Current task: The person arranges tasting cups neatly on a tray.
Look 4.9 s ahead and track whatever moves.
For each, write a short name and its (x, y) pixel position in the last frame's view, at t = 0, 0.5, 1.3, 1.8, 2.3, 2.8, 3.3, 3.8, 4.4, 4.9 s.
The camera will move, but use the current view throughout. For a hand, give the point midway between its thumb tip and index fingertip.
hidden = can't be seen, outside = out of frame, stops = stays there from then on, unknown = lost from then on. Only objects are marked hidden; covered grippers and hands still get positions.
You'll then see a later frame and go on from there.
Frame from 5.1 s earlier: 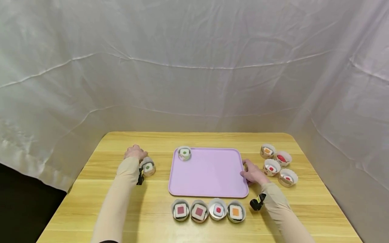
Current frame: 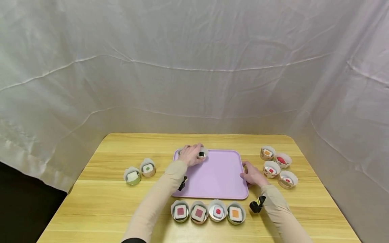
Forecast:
left hand: (204, 152) (204, 153) (204, 153) (203, 153) (202, 153) (191, 153) (164, 156) (146, 163) (149, 168) (151, 170)

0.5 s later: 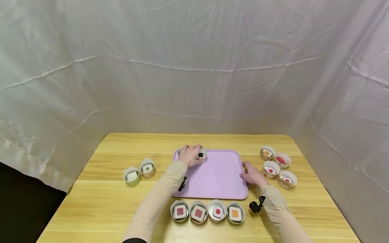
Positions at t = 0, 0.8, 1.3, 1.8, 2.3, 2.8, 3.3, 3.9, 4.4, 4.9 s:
left hand: (204, 153) (203, 153) (203, 153) (202, 153) (190, 153) (164, 156) (146, 163) (149, 168) stops

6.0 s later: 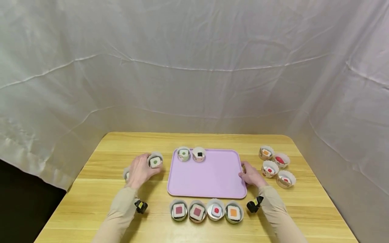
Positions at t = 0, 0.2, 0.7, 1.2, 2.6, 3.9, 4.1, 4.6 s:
sushi cup with green dot topping: (155, 161) (159, 160) (172, 157) (187, 155) (211, 149) (214, 154) stops
left hand: (158, 162) (162, 161) (175, 158) (190, 157) (213, 151) (215, 155) stops

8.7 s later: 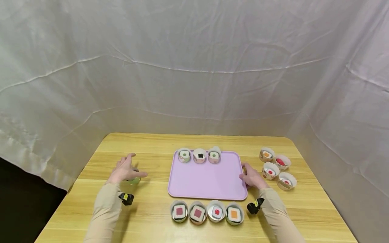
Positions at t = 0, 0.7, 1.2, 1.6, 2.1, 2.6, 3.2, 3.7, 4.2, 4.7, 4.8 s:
green cup with plain white sushi: (133, 177) (133, 177) (133, 175) (134, 175) (134, 175) (139, 172) (150, 167) (164, 163) (175, 159) (189, 155) (192, 154)
left hand: (143, 164) (142, 170) (140, 175) (139, 177) (139, 177) (144, 174) (155, 168) (169, 164) (180, 159) (194, 156) (196, 155)

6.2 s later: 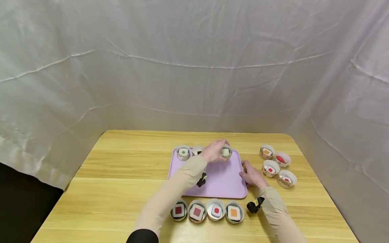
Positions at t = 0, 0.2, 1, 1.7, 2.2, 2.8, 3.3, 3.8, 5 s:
left hand: (229, 154) (231, 154) (233, 155) (233, 153) (233, 152) (230, 154) (205, 154) (175, 159) (172, 170)

